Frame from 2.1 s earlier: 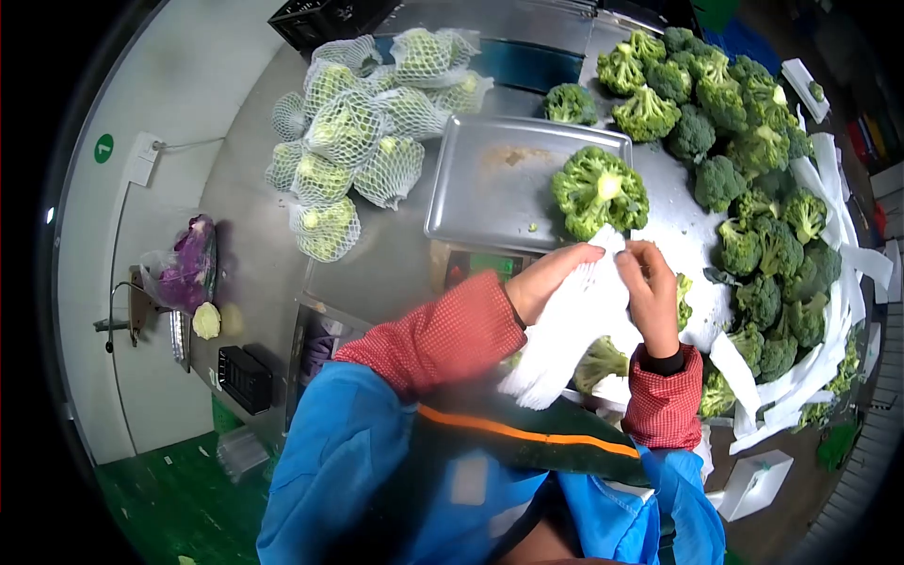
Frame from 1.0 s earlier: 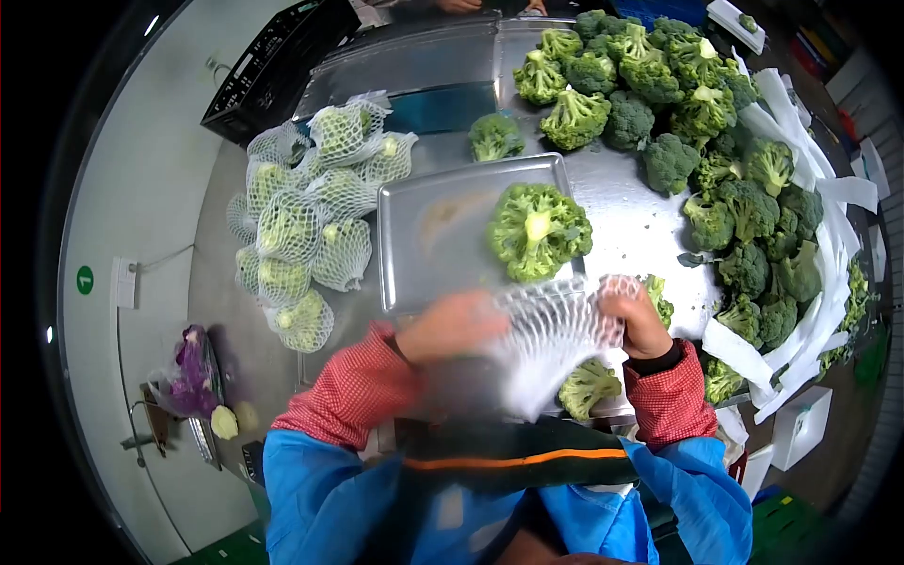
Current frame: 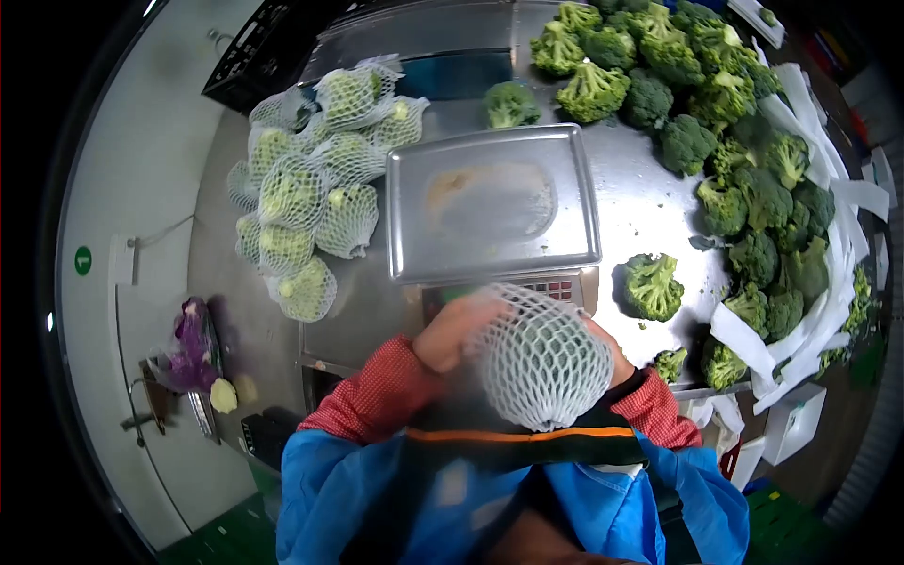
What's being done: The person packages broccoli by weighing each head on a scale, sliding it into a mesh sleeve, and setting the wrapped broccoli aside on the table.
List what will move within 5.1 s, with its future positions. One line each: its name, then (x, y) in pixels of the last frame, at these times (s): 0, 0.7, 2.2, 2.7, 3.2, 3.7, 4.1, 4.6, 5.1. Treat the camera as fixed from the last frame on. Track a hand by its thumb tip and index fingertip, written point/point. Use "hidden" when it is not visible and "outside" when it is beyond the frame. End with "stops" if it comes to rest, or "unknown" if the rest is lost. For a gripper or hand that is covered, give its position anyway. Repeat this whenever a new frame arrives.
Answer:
broccoli head: (542, 360) (337, 129) hidden hidden hidden hidden hidden hidden hidden
white foam mesh sleeve: (542, 357) (339, 126) hidden hidden hidden hidden hidden hidden hidden
broccoli head: (725, 363) (725, 363) (559, 204) (552, 185) (552, 185) (552, 185) (552, 185) (552, 185) (543, 233)
white foam mesh sleeve: (743, 342) (743, 342) (743, 342) (714, 229) (682, 259) (527, 329) (478, 341) (565, 241) (550, 216)
left hand: (495, 319)/(511, 312) (291, 153)/(322, 128) (515, 331)/(526, 324) (561, 346)/(573, 333) (596, 346)/(602, 322) (569, 243)/(579, 245) (512, 270)/(533, 265) (506, 227)/(512, 220) (498, 156)/(525, 176)
right hand: (574, 331)/(550, 315) (553, 246)/(525, 265) (563, 257)/(564, 236) (691, 239)/(692, 234) (668, 266)/(682, 260) (597, 246)/(606, 228) (557, 290)/(547, 293) (623, 215)/(617, 213) (630, 185)/(591, 196)

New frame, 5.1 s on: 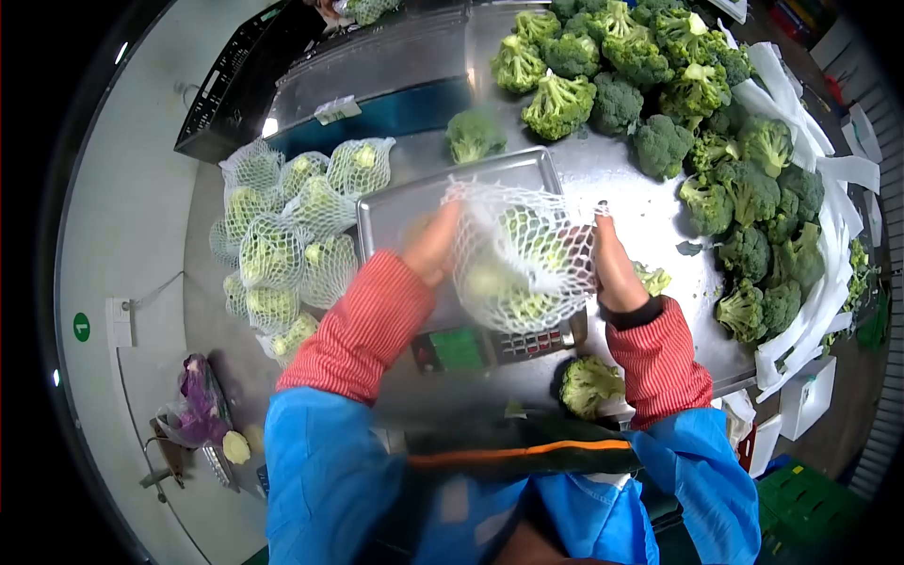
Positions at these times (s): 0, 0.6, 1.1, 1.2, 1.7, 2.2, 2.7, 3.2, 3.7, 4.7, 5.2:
broccoli head: (520, 271) (512, 429) (490, 281) (496, 269) (482, 275) (316, 162) (323, 153) (323, 153) (323, 153) hidden hidden
white foam mesh sleeve: (523, 257) (499, 428) (494, 299) (496, 287) (480, 295) (316, 162) (323, 153) (323, 153) (323, 153) hidden hidden
broccoli head: (706, 203) (706, 203) (706, 203) (706, 203) (706, 203) (706, 203) (709, 202) (642, 227) (532, 256) stops
left hand: (463, 200)/(494, 215) (438, 395)/(475, 371) (437, 313)/(457, 303) (438, 309)/(467, 310) (464, 301)/(433, 262) (310, 169)/(291, 167) (436, 247)/(431, 224) (525, 372)/(532, 365) (544, 391)/(550, 380) (578, 404)/(586, 391) (558, 401)/(562, 375)
right hand: (604, 211)/(565, 227) (566, 340)/(529, 352) (550, 309)/(523, 316) (552, 298)/(522, 308) (517, 315)/(535, 268) (554, 295)/(560, 264) (694, 221)/(719, 195) (674, 258)/(677, 230) (663, 283)/(693, 250) (737, 285)/(750, 289) (747, 354)/(758, 345)

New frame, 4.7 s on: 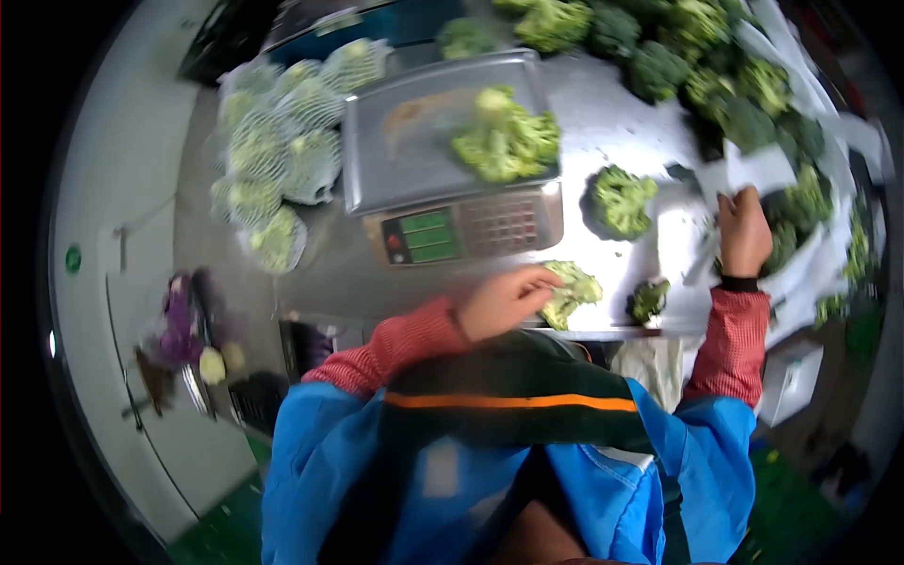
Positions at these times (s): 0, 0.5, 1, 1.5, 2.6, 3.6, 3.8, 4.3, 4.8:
broccoli head: (506, 138) (506, 138) (506, 138) (506, 138) (506, 138) (506, 138) (506, 138) (506, 138) (400, 158)
broccoli head: (735, 245) (735, 245) (735, 245) (735, 245) (735, 245) (742, 236) (734, 231) (662, 188) (533, 138)
small partial broccoli head: (568, 292) (568, 292) (569, 291) (582, 268) (569, 282) (633, 284) stops
white foam mesh sleeve: hidden (728, 261) (684, 264) (650, 317) (624, 295) (761, 285) (768, 274) (711, 211) (583, 123)
left hand: (547, 293)/(558, 282) (529, 297)/(535, 270) (561, 297)/(563, 258) (576, 268)/(563, 252) (548, 279)/(552, 258) (638, 228)/(632, 186) (640, 237)/(633, 194) (522, 107)/(482, 75) (360, 164)/(349, 147)
right hand: (726, 198)/(741, 204) (738, 280)/(750, 272) (671, 268)/(689, 264) (643, 273)/(636, 267) (612, 284)/(612, 266) (732, 246)/(734, 245) (734, 242)/(735, 241) (695, 204)/(701, 190) (570, 142)/(577, 127)

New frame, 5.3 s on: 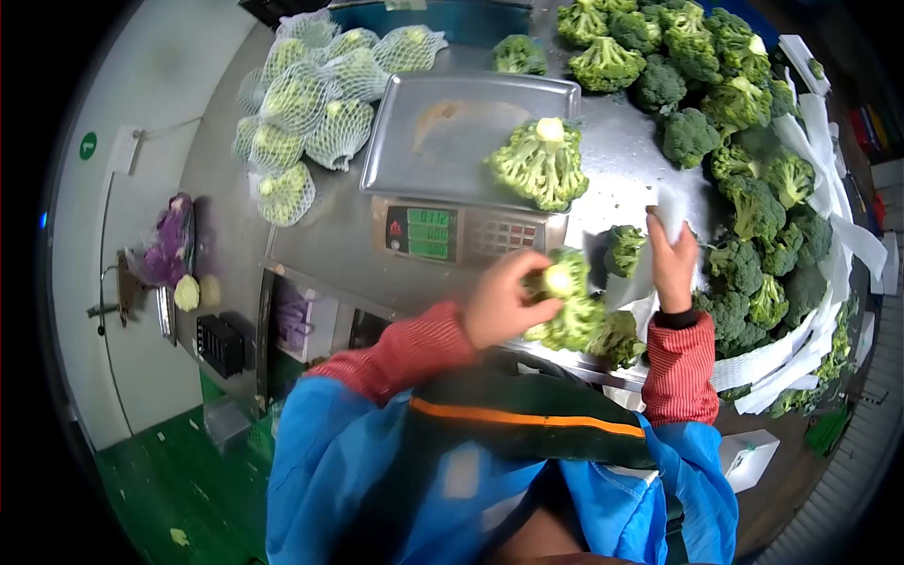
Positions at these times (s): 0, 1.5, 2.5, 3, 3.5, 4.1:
broccoli head: (565, 301) (649, 212) (654, 181) stops
small partial broccoli head: (616, 339) (616, 339) (619, 326) (623, 319) (611, 333) (595, 327)
white foam mesh sleeve: (658, 240) (692, 354) (649, 354) (623, 334) (607, 346) (625, 290)
left hand: (555, 300)/(549, 265) (665, 233)/(652, 183) (611, 325)/(610, 300) (610, 342)/(629, 298) (592, 344)/(618, 313) (584, 301)/(590, 266)
right hand: (651, 218)/(653, 210) (688, 343)/(692, 339) (645, 331)/(646, 329) (619, 343)/(629, 336) (601, 360)/(603, 354) (607, 278)/(605, 275)

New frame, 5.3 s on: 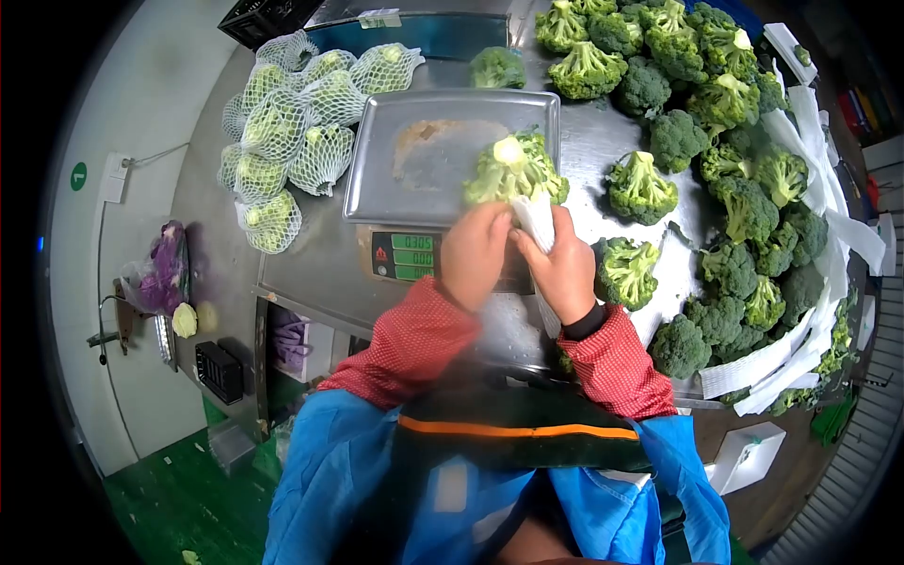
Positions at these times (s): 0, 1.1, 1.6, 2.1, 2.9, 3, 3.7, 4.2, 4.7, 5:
broccoli head: (517, 174) (503, 164) (506, 167) (506, 163) (503, 155) (506, 156) (503, 171) stops
white foam mesh sleeve: (535, 233) (532, 193) (517, 191) (514, 212) (521, 198) (533, 195) (567, 289) (490, 324) (466, 314) (501, 284)
left hand: (507, 220)/(502, 209) (510, 209)/(488, 187) (510, 214)/(492, 189) (521, 215)/(495, 190) (523, 212)/(499, 179) (526, 212)/(499, 179) (586, 273)/(584, 232) (534, 253)/(554, 266) (463, 241)/(485, 247) (456, 277)/(478, 268)
right hand: (522, 236)/(543, 210) (562, 212)/(557, 189) (546, 209)/(542, 184) (551, 217)/(532, 192) (547, 199)/(538, 182) (549, 204)/(542, 169) (607, 255)/(631, 220) (569, 255)/(575, 249) (486, 303)/(475, 294) (547, 251)/(526, 235)

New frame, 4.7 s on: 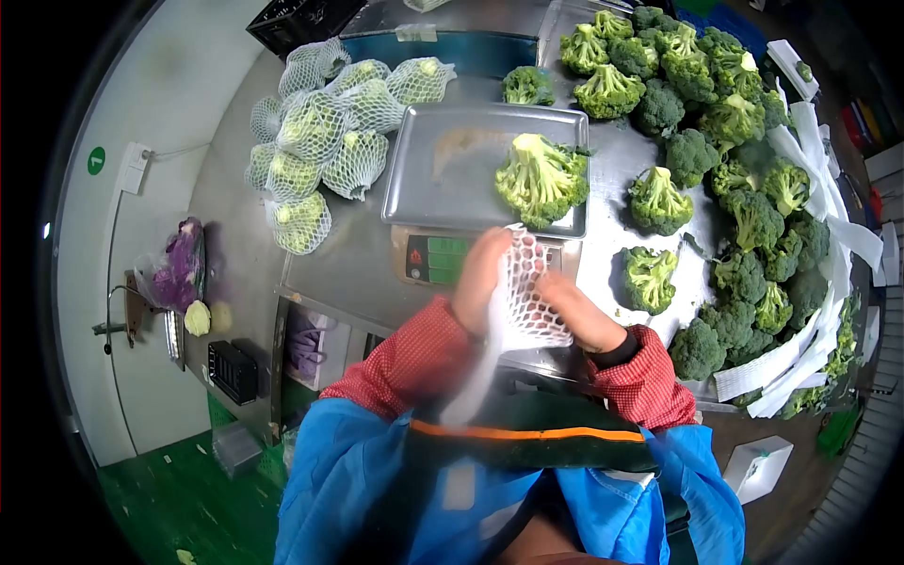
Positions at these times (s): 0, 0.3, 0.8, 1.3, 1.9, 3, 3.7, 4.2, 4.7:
broccoli head: (541, 181) (541, 181) (541, 181) (547, 174) (553, 175) (559, 175) (563, 168) (565, 175) (569, 181)
white foam mesh sleeve: (511, 308) (547, 278) (517, 247) (494, 234) (509, 238) (526, 236) (532, 226) (521, 224) (516, 300)
left hand: (509, 240)/(529, 246) (503, 272)/(520, 267) (483, 229)/(491, 213) (496, 213)/(499, 175) (503, 226)/(506, 190) (514, 224)/(520, 188) (525, 215)/(526, 183) (524, 206)/(520, 172) (520, 307)/(529, 282)
right hand: (532, 296)/(519, 290) (592, 245)/(573, 232) (566, 257)/(551, 236) (530, 203)/(537, 201) (557, 208)/(555, 193) (564, 204)/(565, 200) (570, 198)/(572, 192) (586, 247)/(589, 239) (561, 299)/(558, 277)

